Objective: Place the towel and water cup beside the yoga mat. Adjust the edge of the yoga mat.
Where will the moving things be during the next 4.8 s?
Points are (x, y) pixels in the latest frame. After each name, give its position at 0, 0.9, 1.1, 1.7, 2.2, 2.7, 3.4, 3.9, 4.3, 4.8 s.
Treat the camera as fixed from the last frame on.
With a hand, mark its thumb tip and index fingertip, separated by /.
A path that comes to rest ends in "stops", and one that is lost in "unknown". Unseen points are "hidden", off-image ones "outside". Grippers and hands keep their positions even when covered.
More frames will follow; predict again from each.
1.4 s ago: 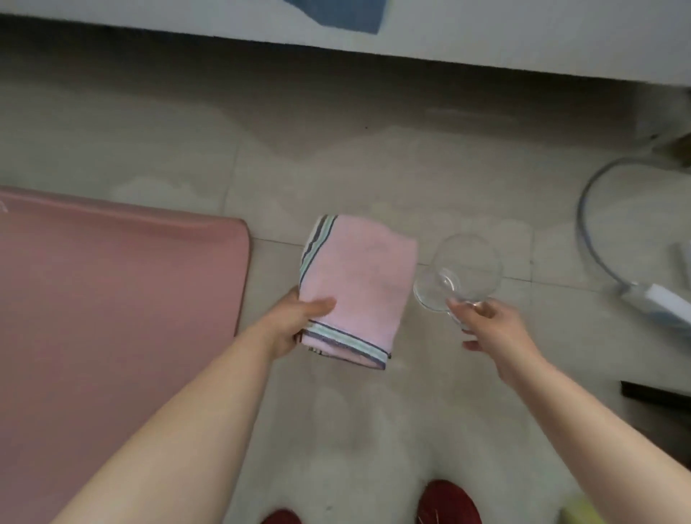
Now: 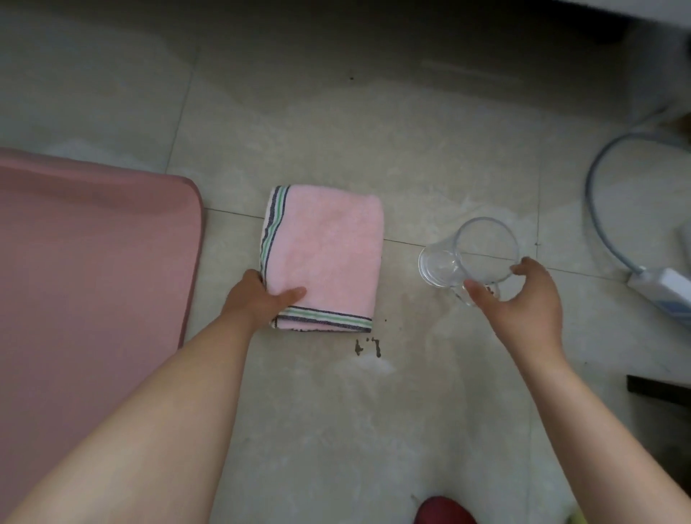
folded pink towel with striped edge: (324, 257) (345, 245) stops
clear cup with handle: (471, 257) (283, 309) hidden hidden hidden hidden hidden hidden hidden hidden
pink yoga mat: (81, 297) outside outside outside outside outside outside outside outside outside
left hand: (302, 287)/(266, 283) (19, 395)/(15, 370) (1, 418)/(7, 381) (1, 376)/outside (6, 389)/(5, 387) (42, 388)/(43, 389) (6, 325)/outside outside (23, 301)/(3, 309) (28, 302)/(0, 309)
right hand: (472, 279)/(511, 264) (83, 214)/(91, 206) (16, 211)/(13, 180) (73, 148)/(72, 135) (88, 147)/(89, 141) (147, 159)/(156, 146) (147, 147)/(102, 128) (83, 248)/(92, 234) outside (12, 169)/(8, 143)

